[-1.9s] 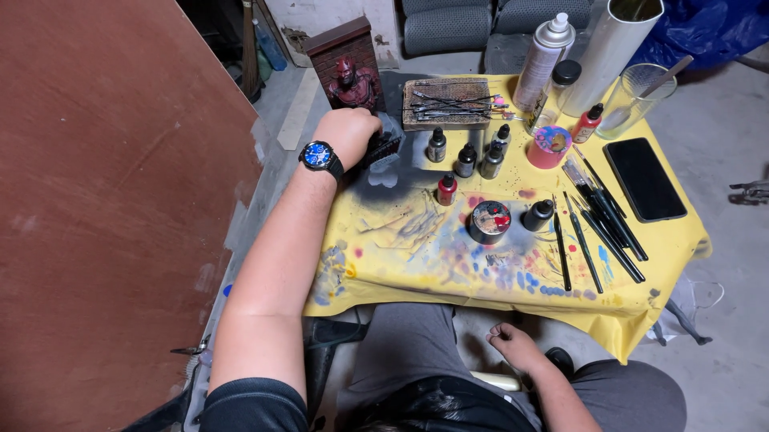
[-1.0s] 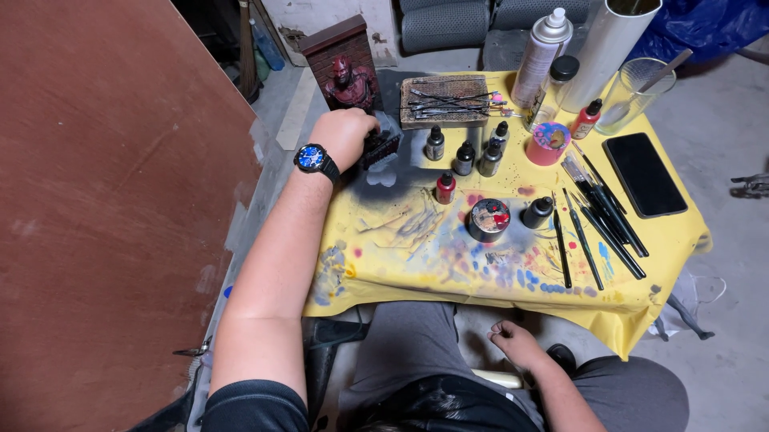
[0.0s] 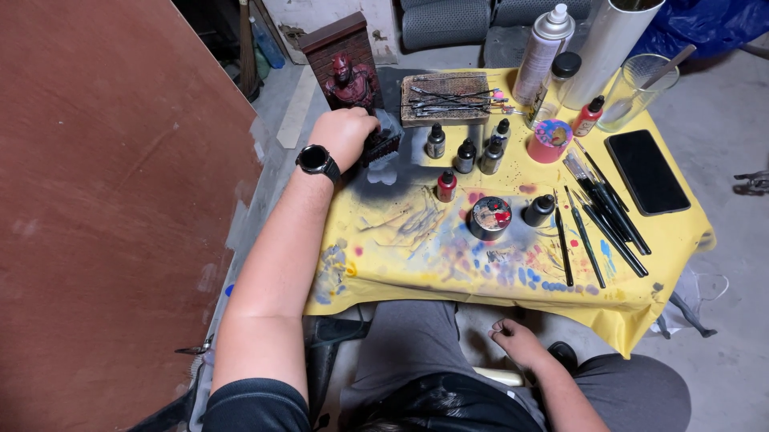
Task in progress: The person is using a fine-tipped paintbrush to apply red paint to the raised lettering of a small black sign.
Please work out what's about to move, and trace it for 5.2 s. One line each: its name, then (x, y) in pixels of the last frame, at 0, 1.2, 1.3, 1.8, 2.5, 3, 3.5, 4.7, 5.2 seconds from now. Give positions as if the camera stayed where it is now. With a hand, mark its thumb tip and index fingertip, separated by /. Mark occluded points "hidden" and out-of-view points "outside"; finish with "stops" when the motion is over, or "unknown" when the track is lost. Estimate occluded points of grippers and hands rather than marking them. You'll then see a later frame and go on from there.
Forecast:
small black sign with red lettering: (381, 145) (423, 241) (424, 242) (421, 244) (422, 245) (422, 244) (420, 244) (414, 249) (414, 249)
black fine-tipped paintbrush: (564, 240) (569, 236) (571, 236) (667, 294) (632, 263) (613, 262) (616, 258) (543, 271) (541, 271)
left hand: (358, 135)/(372, 132) (400, 225)/(411, 213) (400, 226)/(411, 214) (396, 225)/(412, 216) (400, 227)/(412, 218) (398, 225)/(410, 216) (397, 224)/(409, 217) stops
right hand: (490, 332)/(494, 332) (562, 257)/(573, 233) (564, 255)/(573, 234) (620, 303)/(626, 289) (595, 246)/(589, 246) (579, 238)/(569, 241) (587, 237)/(574, 241) (486, 252)/(487, 252) (484, 253)/(485, 253)

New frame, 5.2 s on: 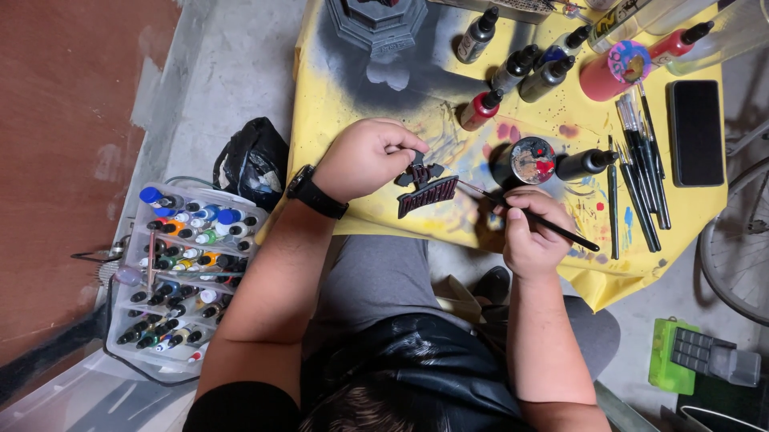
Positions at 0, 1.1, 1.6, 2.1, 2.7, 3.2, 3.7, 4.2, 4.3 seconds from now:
small black sign with red lettering: (425, 190) (441, 167) (444, 169) (439, 166) stops
black fine-tipped paintbrush: (529, 215) (551, 221) (547, 226) (544, 222) (536, 217) stops
left hand: (408, 155)/(422, 151) (420, 134)/(443, 135) (426, 137)/(446, 137) (419, 126)/(443, 123) stops
right hand: (510, 206)/(509, 205) (538, 214)/(537, 209) (532, 216)/(531, 213) (531, 212)/(530, 209) (523, 207)/(521, 204) (521, 206)/(520, 203) stops

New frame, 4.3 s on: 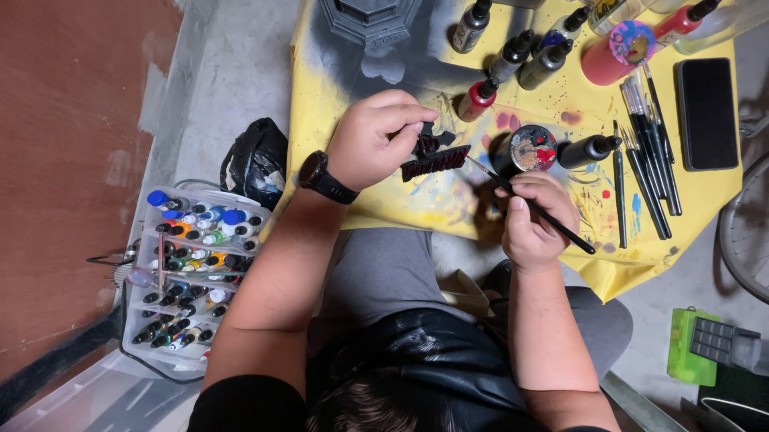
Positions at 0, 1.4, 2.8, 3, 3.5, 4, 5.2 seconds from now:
black fine-tipped paintbrush: (531, 205) (533, 208) (532, 204) (534, 208) (570, 216) (607, 221) (524, 206)
right hand: (516, 194)/(516, 190) (516, 196)/(515, 194) (516, 193)/(515, 191) (518, 197)/(516, 194) (557, 204)/(555, 200) (592, 198)/(592, 200) (509, 191)/(508, 188)

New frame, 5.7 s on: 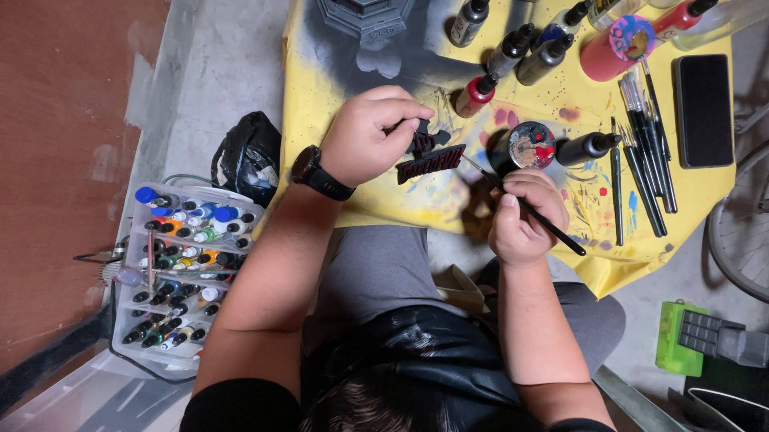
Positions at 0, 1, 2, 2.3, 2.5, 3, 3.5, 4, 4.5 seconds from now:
right hand: (509, 190)/(507, 188) (503, 205)/(504, 199) (500, 203)/(500, 198) (503, 203)/(504, 196) (502, 205)/(503, 199) (501, 205)/(501, 200) (524, 202)/(523, 200) (505, 192)/(505, 192) (513, 192)/(512, 190)

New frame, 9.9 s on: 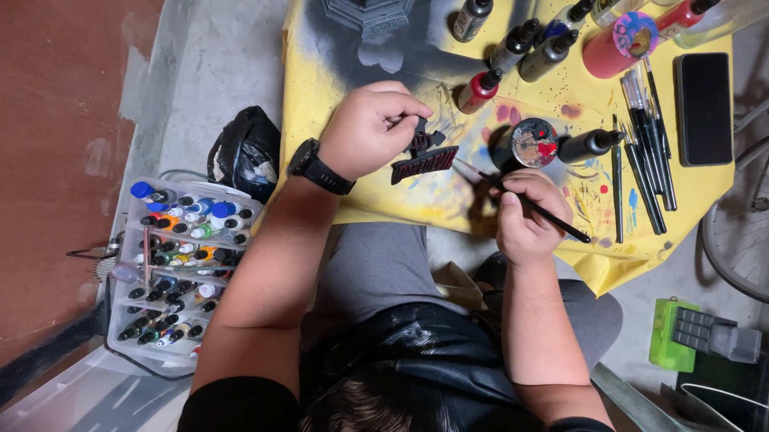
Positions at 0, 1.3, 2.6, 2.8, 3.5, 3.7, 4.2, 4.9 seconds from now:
black fine-tipped paintbrush: (523, 199) (521, 203) (529, 201) (545, 209) (604, 211) (601, 210) (540, 214) (519, 204)
left hand: (409, 116)/(426, 113) (409, 115)/(425, 112) (409, 113)/(427, 113) (409, 112)/(426, 108) (403, 105)/(425, 98) (403, 104)/(426, 97) (406, 109)/(424, 104) (407, 108)/(424, 106)
right hand: (506, 187)/(505, 187) (503, 191)/(502, 191) (515, 192)/(516, 189) (536, 202)/(535, 197) (595, 199)/(593, 199) (594, 195)/(593, 196) (529, 206)/(527, 201) (502, 189)/(502, 185)

